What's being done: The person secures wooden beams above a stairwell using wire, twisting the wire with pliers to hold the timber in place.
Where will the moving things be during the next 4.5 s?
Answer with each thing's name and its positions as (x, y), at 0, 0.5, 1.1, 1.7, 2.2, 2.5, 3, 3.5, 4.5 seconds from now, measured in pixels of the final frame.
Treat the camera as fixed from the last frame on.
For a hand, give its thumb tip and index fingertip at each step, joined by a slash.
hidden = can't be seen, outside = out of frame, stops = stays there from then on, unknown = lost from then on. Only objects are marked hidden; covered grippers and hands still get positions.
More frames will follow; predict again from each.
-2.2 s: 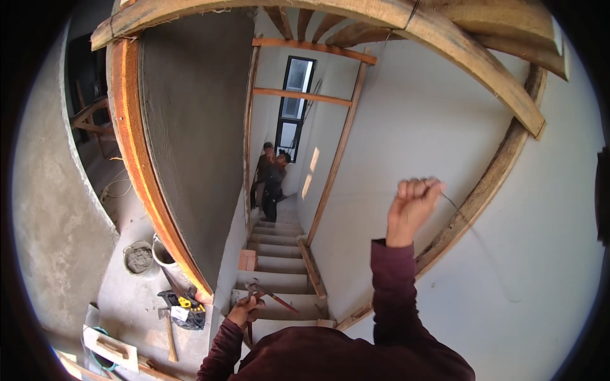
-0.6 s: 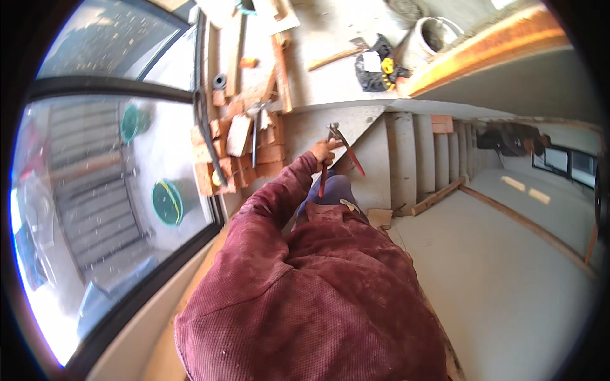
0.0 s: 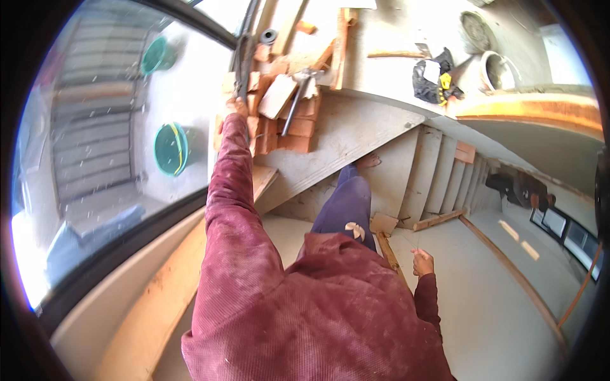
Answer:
red-handled pliers: (236, 97) (251, 108) (336, 176) (336, 176) (336, 176) (336, 176) (336, 176) hidden hidden
thin length of tie wire: (416, 246) (418, 266) (461, 267) (470, 275) (473, 266) (470, 267) (489, 262) (522, 263) (542, 263)
left hand: (238, 99)/(237, 100) (242, 80)/(237, 79) (482, 171)/(473, 169) (506, 212)/(503, 218) (504, 189)/(500, 192) (507, 188)/(504, 195) (502, 181)/(500, 187) (552, 192)/(548, 199) (592, 132)/(581, 145)
right hand: (414, 249)/(410, 251) (408, 246)/(406, 248) (461, 261)/(462, 259) (464, 284)/(470, 278) (473, 283)/(481, 273) (465, 282)/(474, 271) (487, 291)/(495, 288) (500, 295)/(498, 293) (490, 331)/(483, 322)

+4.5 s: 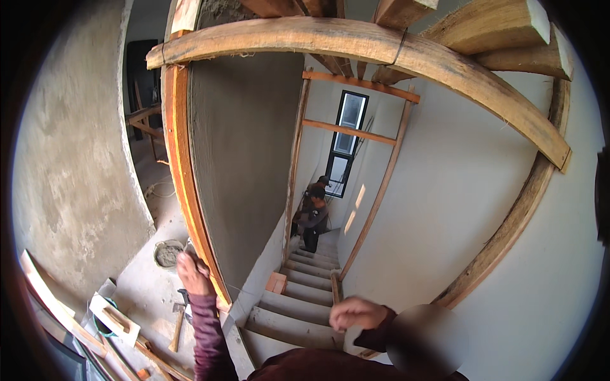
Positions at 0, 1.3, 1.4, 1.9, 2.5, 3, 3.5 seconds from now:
thin length of tie wire: (262, 297) (340, 289) (341, 281) (296, 261) (356, 245) (510, 244) (465, 308)
left hand: (180, 254)/(193, 260) (308, 286)/(312, 285) (301, 272)/(301, 270) (278, 236)/(271, 234) (319, 198)/(314, 184) (303, 73)/(315, 65) (228, 69)/(244, 75)
right hand: (335, 317)/(333, 322) (387, 292)/(387, 293) (384, 289)/(384, 288) (352, 304)/(342, 303) (402, 289)/(394, 283) (528, 352)/(534, 337) (485, 337)/(479, 333)

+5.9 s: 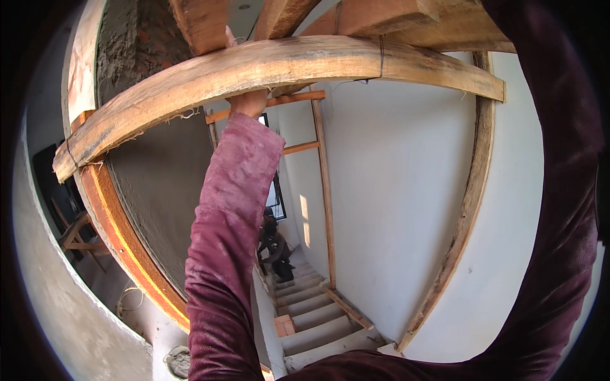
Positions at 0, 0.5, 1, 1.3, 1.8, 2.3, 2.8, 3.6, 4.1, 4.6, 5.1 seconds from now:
thin length of tie wire: (262, 21) (256, 26) (292, 27) (320, 41) (316, 86) (291, 98) (305, 83) (299, 94) hidden hidden hidden
left hand: (264, 49)/(234, 30) (257, 80)/(249, 76) (258, 79)/(260, 82) (283, 83)/(289, 83) (271, 102)/(281, 108) (275, 105)/(279, 103) (287, 110)/(303, 110) (289, 123)/(288, 132) (352, 277)/(340, 260) outside unknown

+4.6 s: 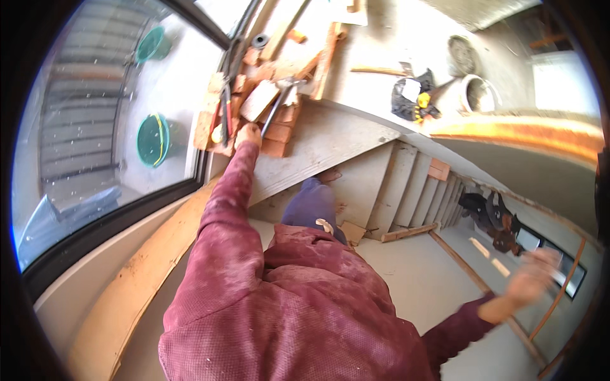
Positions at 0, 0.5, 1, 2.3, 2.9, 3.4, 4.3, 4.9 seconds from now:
red-handled pliers: (226, 105) (217, 92) (159, 109) (528, 380) hidden hidden hidden hidden
left hand: (257, 131)/(256, 130) (217, 98)/(215, 95) (154, 113)/(154, 112) unknown
right hand: (542, 271)/(537, 260) (368, 274)/(365, 279) (371, 236)/(370, 236) outside/(520, 373) unknown

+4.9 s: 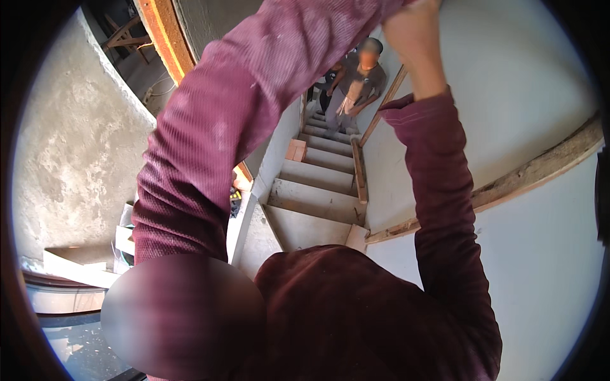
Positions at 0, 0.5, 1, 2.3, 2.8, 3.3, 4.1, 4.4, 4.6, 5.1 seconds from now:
red-handled pliers: outside outside outside outside outside outside outside (482, 60) (471, 95) (469, 99)
right hand: outside (377, 16)/outside (364, 13)/(363, 5) (388, 1)/outside (403, 18)/(382, 16) (378, 10)/outside (466, 34)/(438, 14) (475, 114)/(439, 83) (470, 133)/(456, 102) (461, 132)/(454, 106)

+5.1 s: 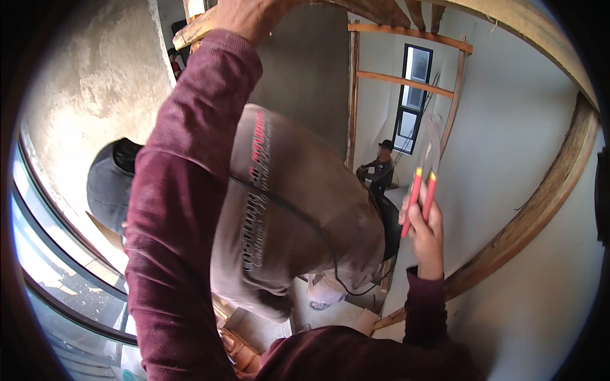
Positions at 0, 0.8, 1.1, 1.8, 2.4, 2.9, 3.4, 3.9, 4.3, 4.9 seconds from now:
red-handled pliers: (426, 173) (379, 40) (381, 41) (368, 49) (327, 18) (362, 156) (293, 278) (257, 335) (221, 354) (194, 324)
coil of dark wire: hidden hidden hidden hidden hidden hidden (197, 361) (197, 361) (193, 361) (210, 281)
left hand: outside outside outside outside (252, 248)/(255, 244) (289, 315)/(289, 315) (271, 360)/(269, 362) (228, 376)/outside outside (250, 328)/(236, 312)
right hand: (414, 205)/(414, 182) (414, 43)/(415, 35) (418, 40)/(414, 24) (401, 43)/(397, 30) (375, 29)/(369, 19) (382, 173)/(379, 164) (389, 303)/(391, 302) (275, 332)/(263, 327) (235, 355)/(223, 346) (205, 278)/(211, 282)

